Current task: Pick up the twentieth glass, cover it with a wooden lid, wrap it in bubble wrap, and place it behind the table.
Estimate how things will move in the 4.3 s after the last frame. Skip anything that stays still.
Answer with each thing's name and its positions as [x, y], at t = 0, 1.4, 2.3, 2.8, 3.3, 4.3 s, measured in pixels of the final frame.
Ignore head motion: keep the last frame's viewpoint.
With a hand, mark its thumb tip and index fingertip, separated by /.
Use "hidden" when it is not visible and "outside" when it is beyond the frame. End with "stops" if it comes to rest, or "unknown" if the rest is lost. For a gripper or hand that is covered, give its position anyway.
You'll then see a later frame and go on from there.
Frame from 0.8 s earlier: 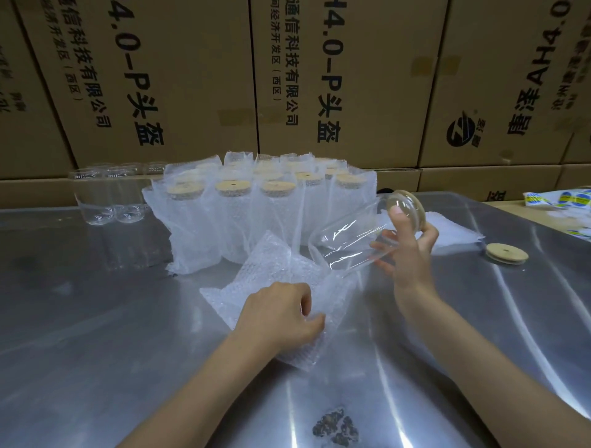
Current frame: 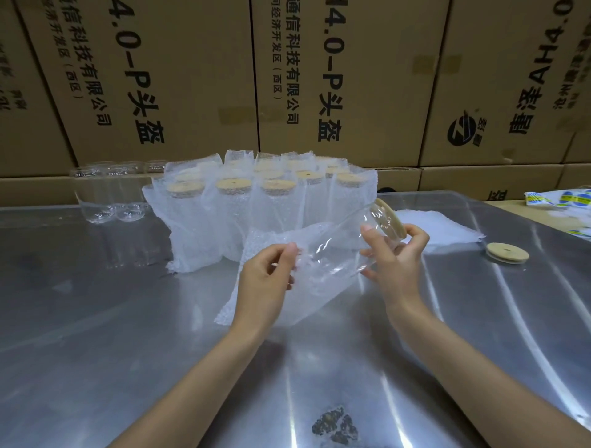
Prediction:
clear glass with wooden lid: [349, 248] [315, 265] [338, 254] [340, 264] [331, 262] [321, 220]
bubble wrap pouch: [288, 275] [308, 269] [327, 258] [338, 271] [331, 270] [322, 225]
left hand: [290, 244]/[303, 257] [302, 257]/[289, 243] [321, 254]/[305, 242] [354, 295]/[332, 248] [335, 273]/[285, 197] [292, 267]/[251, 234]
right hand: [365, 223]/[396, 227] [340, 251]/[327, 244] [350, 225]/[323, 224] [328, 245]/[334, 221] [305, 251]/[325, 215] [301, 204]/[340, 184]

